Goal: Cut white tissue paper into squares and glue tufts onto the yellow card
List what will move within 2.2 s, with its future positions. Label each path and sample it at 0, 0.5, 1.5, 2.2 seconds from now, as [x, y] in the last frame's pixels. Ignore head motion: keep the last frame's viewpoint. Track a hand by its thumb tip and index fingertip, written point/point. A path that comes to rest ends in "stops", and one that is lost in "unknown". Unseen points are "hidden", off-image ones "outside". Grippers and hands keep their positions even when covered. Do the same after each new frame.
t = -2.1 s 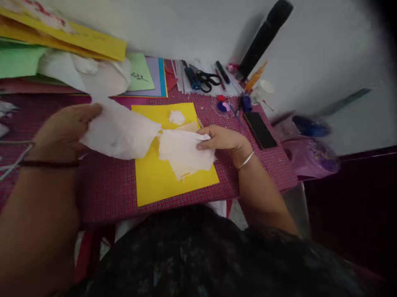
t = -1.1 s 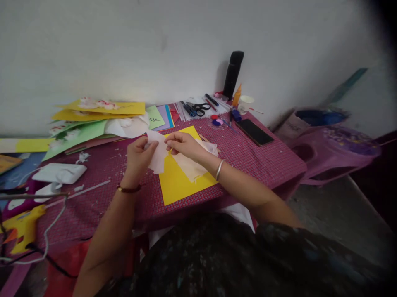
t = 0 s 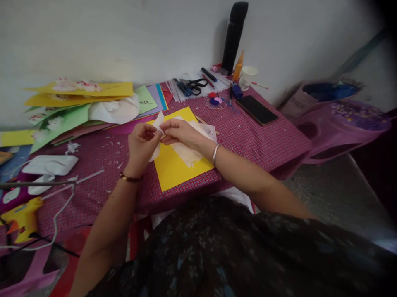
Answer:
large white tissue sheet: [158, 132] [157, 139] [157, 137] [167, 139]
right hand: [162, 133]/[161, 129] [158, 132]/[159, 130] [162, 135]/[164, 132] [175, 118]/[179, 120]

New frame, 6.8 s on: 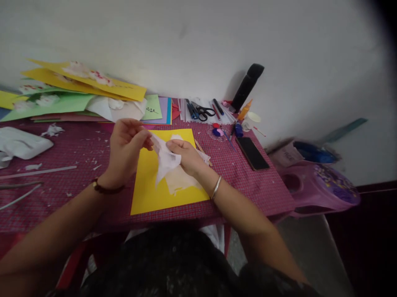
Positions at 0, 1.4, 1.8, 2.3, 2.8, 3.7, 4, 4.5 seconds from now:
large white tissue sheet: [164, 157] [168, 162] [149, 142] [156, 154] [162, 157] [158, 149] [162, 151] [160, 153]
left hand: [150, 134]/[142, 130] [152, 145]/[149, 142] [131, 131]/[129, 126] [150, 144]/[150, 145] [152, 145]/[153, 145] [165, 159]/[162, 165] [165, 157]/[160, 163] [160, 157]/[159, 161]
right hand: [161, 141]/[165, 150] [173, 142]/[170, 145] [181, 145]/[174, 143] [164, 146]/[164, 147] [162, 150]/[167, 149] [171, 152]/[165, 155] [167, 154]/[161, 157] [164, 154]/[159, 152]

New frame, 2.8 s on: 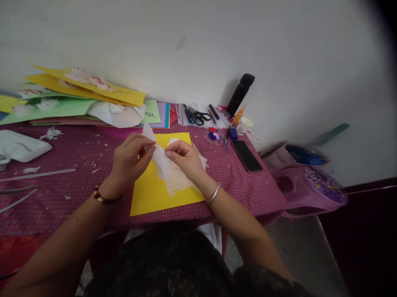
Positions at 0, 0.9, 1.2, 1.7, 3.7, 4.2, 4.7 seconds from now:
large white tissue sheet: [161, 159] [157, 151] [161, 153] [159, 155] [160, 158] [157, 160] [159, 162]
left hand: [152, 148]/[153, 147] [165, 161]/[161, 167] [164, 159]/[159, 165] [159, 159]/[158, 164] [153, 146]/[154, 150] [147, 146]/[152, 147] [148, 147]/[154, 149]
right hand: [162, 153]/[166, 152] [170, 155]/[165, 157] [166, 157]/[161, 159] [163, 157]/[158, 154] [175, 158]/[176, 154] [174, 148]/[176, 149] [176, 148]/[176, 150]

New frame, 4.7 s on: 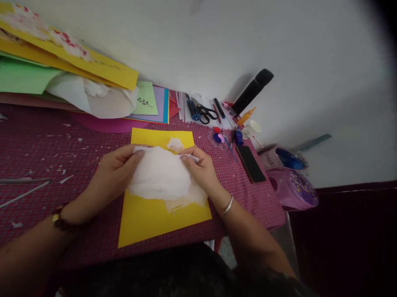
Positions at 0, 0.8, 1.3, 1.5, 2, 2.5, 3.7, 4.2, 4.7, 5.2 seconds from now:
large white tissue sheet: [159, 174] [148, 162] [140, 154] [137, 150] [140, 152] [143, 152] [146, 154] stops
right hand: [181, 157]/[180, 158] [200, 145]/[198, 142] [170, 166]/[166, 167] [146, 167]/[145, 169] [155, 162]/[156, 173] [154, 169]/[159, 172] [148, 178]/[160, 174] [150, 175]/[161, 172] [151, 176]/[159, 174] [151, 177]/[157, 178]

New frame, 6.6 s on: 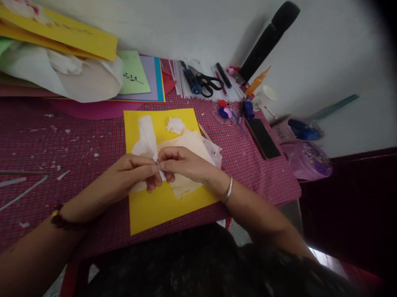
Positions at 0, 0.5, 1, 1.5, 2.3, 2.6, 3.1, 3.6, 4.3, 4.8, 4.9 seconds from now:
left hand: [159, 170]/[160, 186] [159, 174]/[154, 187] [160, 175]/[146, 187] [161, 175]/[145, 187] [159, 165]/[157, 172] [159, 165]/[155, 173] [158, 164]/[157, 171] [158, 166]/[156, 174] stops
right hand: [155, 168]/[161, 169] [159, 168]/[162, 171] [162, 171]/[161, 174] [163, 173]/[162, 174] [161, 166]/[163, 169] [159, 167]/[162, 169] [161, 165]/[162, 167] [164, 168]/[163, 170] [160, 166]/[163, 167] stops

